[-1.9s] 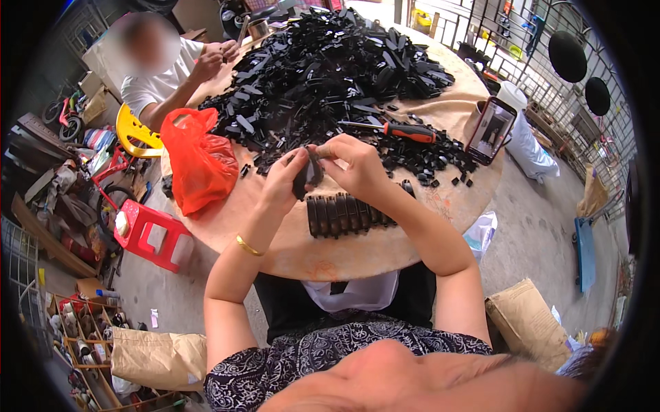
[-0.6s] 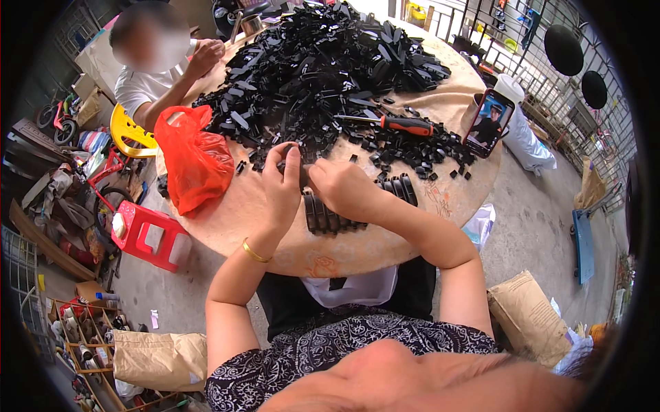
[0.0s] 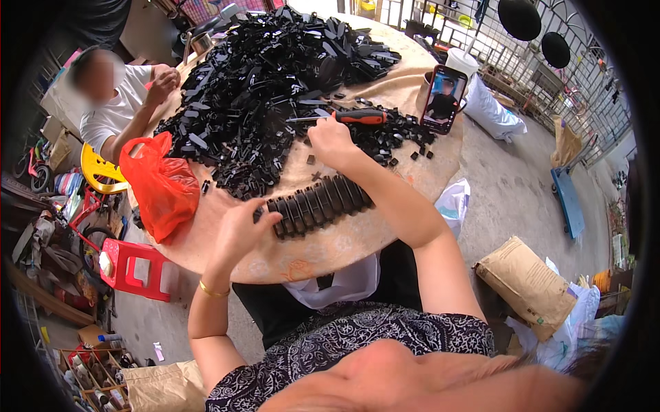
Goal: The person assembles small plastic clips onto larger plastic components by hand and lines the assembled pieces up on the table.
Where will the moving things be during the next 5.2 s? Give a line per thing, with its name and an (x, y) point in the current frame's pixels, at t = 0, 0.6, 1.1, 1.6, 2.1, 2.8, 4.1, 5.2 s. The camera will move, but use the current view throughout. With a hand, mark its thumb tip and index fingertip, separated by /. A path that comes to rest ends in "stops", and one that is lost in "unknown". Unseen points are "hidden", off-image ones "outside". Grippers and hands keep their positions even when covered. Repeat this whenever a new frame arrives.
black oblong plastic component: (275, 218) (259, 184) (263, 171) (266, 181) (259, 185) hidden hidden hidden
black oblong plastic component: (286, 216) (286, 216) (286, 216) (286, 216) (286, 216) (286, 216) (269, 163) (263, 176)
left hand: (275, 217)/(262, 203) (257, 169)/(256, 158) (253, 158)/(260, 156) (265, 162)/(259, 159) (251, 160)/(248, 161) (348, 304)/(358, 288) (255, 141)/(268, 145) (254, 151)/(258, 152)
right hand: (317, 142)/(316, 138) (273, 167)/(274, 154) (280, 165)/(272, 154) (277, 182)/(281, 175) (271, 195)/(276, 187) (332, 133)/(333, 134) (276, 155)/(276, 148) (276, 183)/(285, 178)

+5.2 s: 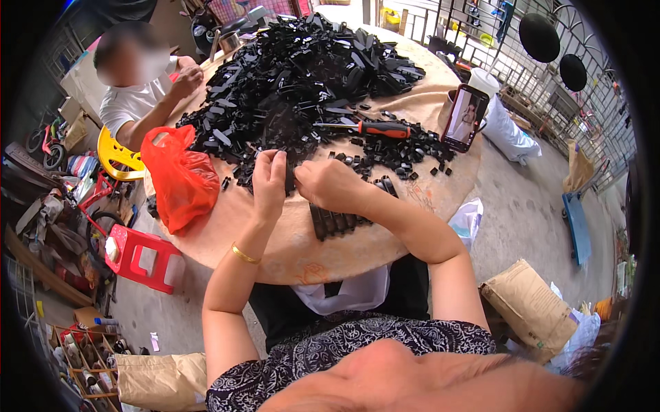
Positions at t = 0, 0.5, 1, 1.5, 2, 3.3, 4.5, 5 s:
black oblong plastic component: (318, 222) (318, 222) (315, 218) (287, 175) (290, 175) (276, 172) hidden hidden
black oblong plastic component: (328, 222) (328, 222) (328, 222) (328, 222) (328, 222) (328, 222) (288, 178) (285, 181)
left hand: (280, 153)/(283, 155) (269, 149)/(277, 149) (323, 222)/(312, 196) (297, 177)/(294, 166) (282, 159)/(291, 154) (264, 148)/(265, 141) (281, 162)/(290, 155) (285, 157)/(288, 157)
right hand: (300, 186)/(308, 182) (361, 147)/(362, 148) (352, 139)/(353, 138) (306, 152)/(297, 146) (303, 160)/(301, 152) (312, 171)/(304, 157) (301, 164)/(296, 154) (309, 170)/(306, 164)

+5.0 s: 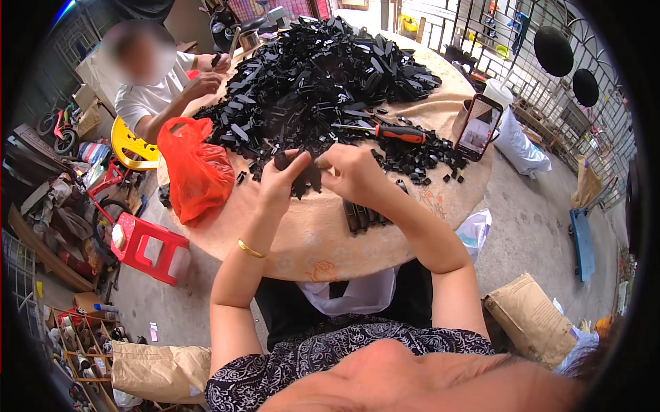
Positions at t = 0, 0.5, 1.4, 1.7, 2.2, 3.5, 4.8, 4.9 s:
black oblong plastic component: (351, 216) (351, 216) (351, 216) (351, 216) (350, 214) (310, 175) hidden hidden
left hand: (304, 154)/(307, 155) (302, 151)/(301, 154) (368, 315)/(380, 299) (370, 299)/(388, 288) (333, 216)/(342, 201) (302, 157)/(306, 151) (355, 222)/(345, 190) (353, 222)/(346, 193)
right hand: (327, 169)/(324, 162) (321, 184)/(326, 182) (358, 146)/(356, 142) (356, 151)/(352, 150) (338, 149)/(336, 139) (316, 185)/(323, 180) (349, 151)/(348, 145) (343, 153)/(341, 146)

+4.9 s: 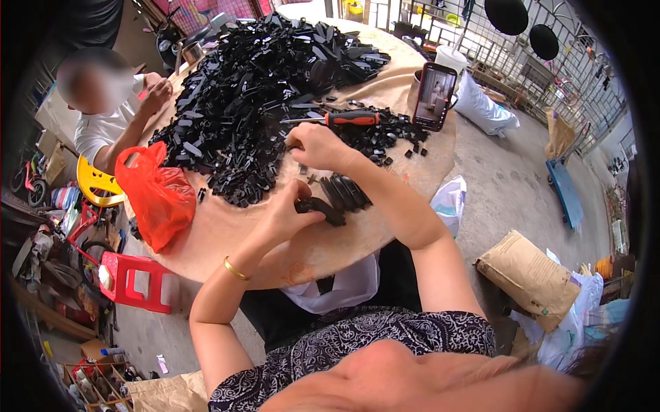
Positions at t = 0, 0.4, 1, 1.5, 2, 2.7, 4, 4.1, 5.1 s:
black oblong plastic component: (324, 210) (269, 174) (243, 188) (249, 190) (243, 189) hidden hidden hidden hidden
black oblong plastic component: (333, 195) (333, 195) (333, 195) (333, 195) (333, 195) (333, 196) (256, 176) (259, 177) (252, 182)
left hand: (319, 218)/(307, 190) (261, 164)/(267, 167) (245, 159)/(260, 159) (253, 158)/(259, 166) (238, 156)/(242, 162) (325, 206)/(332, 184) (247, 147)/(253, 140) (250, 147)/(252, 140) (232, 147)/(223, 145)
right hand: (297, 150)/(294, 142) (272, 157)/(262, 151) (269, 168)/(262, 159) (277, 186)/(272, 179) (273, 203)/(264, 187) (299, 156)/(297, 149) (271, 158)/(268, 155) (271, 163)/(269, 158) (267, 199)/(258, 176)

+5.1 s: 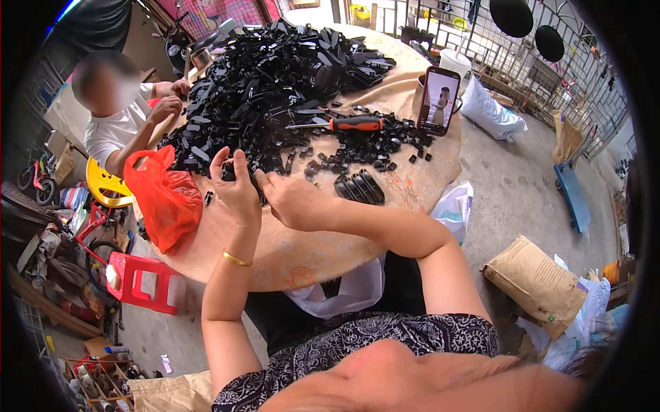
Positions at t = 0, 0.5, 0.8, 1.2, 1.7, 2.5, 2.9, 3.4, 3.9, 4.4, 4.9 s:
black oblong plastic component: (256, 185) (298, 196) (318, 251) (337, 299) (330, 295) (335, 302) (332, 302) hidden hidden hidden hidden
black oblong plastic component: (345, 191) (347, 195) (295, 217) (277, 219) (277, 219) (277, 219) (277, 219) (277, 219) (280, 225) (268, 179) (277, 174)
black oblong plastic component: (356, 190) (356, 191) (301, 215) (285, 219) stops
black oblong plastic component: (365, 187) (365, 186) (311, 211) (294, 210) stops
small black plastic clip: hidden hidden hidden hidden hidden (304, 156) (304, 154) (302, 159) (282, 177) (277, 170) (283, 160)
left hand: (238, 151)/(230, 149) (320, 208)/(323, 196) (358, 324)/(368, 312) (351, 278)/(360, 274) (332, 276)/(345, 275) (337, 286)/(340, 277) (341, 289)/(344, 272) (357, 310)/(358, 293) (285, 236)/(271, 212) (265, 175)/(263, 162) (264, 156)/(277, 152)
right hand: (273, 203)/(263, 180) (357, 201)/(363, 162) (312, 231)/(313, 188) (294, 167)/(289, 154) (306, 154)/(306, 148) (302, 159)/(300, 148) (302, 157)/(298, 145) (307, 160)/(302, 152) (288, 182)/(280, 173) (285, 179)/(276, 170) (290, 169)/(286, 160)

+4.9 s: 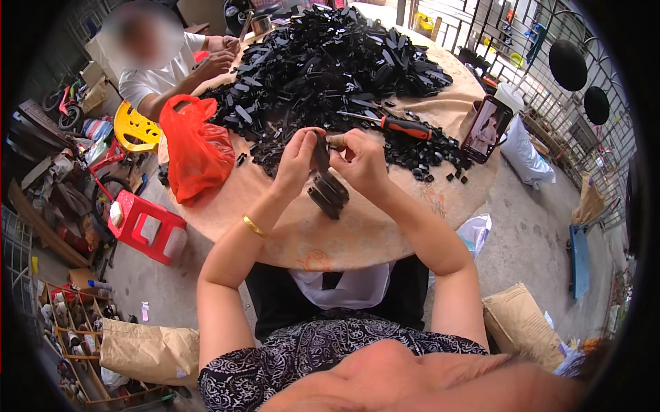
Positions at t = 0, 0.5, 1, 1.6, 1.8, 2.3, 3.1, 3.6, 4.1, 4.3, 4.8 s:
black oblong plastic component: (321, 154) (315, 162) (300, 161) hidden hidden hidden hidden hidden hidden hidden hidden
black oblong plastic component: (324, 203) (324, 203) (324, 203) (338, 208) (313, 183) (318, 152) (319, 165) (297, 160) hidden hidden hidden
black oblong plastic component: (330, 194) (330, 194) (330, 194) (330, 194) (330, 194) (330, 194) (330, 194) (330, 194) (334, 192) (320, 162) (318, 149)
left hand: (311, 134)/(324, 134) (308, 137)/(313, 142) (284, 129)/(293, 132) (313, 209)/(311, 191) (308, 187)/(304, 179) (304, 128)/(315, 128) (315, 139)/(306, 136) (297, 130)/(291, 122) (326, 197)/(325, 181) (317, 177)/(313, 164) (317, 162)/(311, 135)
right hand: (333, 154)/(332, 144) (325, 171)/(328, 167) (323, 172)/(313, 156) (344, 151)/(345, 144) (322, 173)/(320, 158) (330, 149)/(326, 138) (323, 175)/(328, 171) (343, 138)/(332, 123) (349, 136)/(338, 124) (337, 143)/(330, 132) (333, 140)/(328, 135)

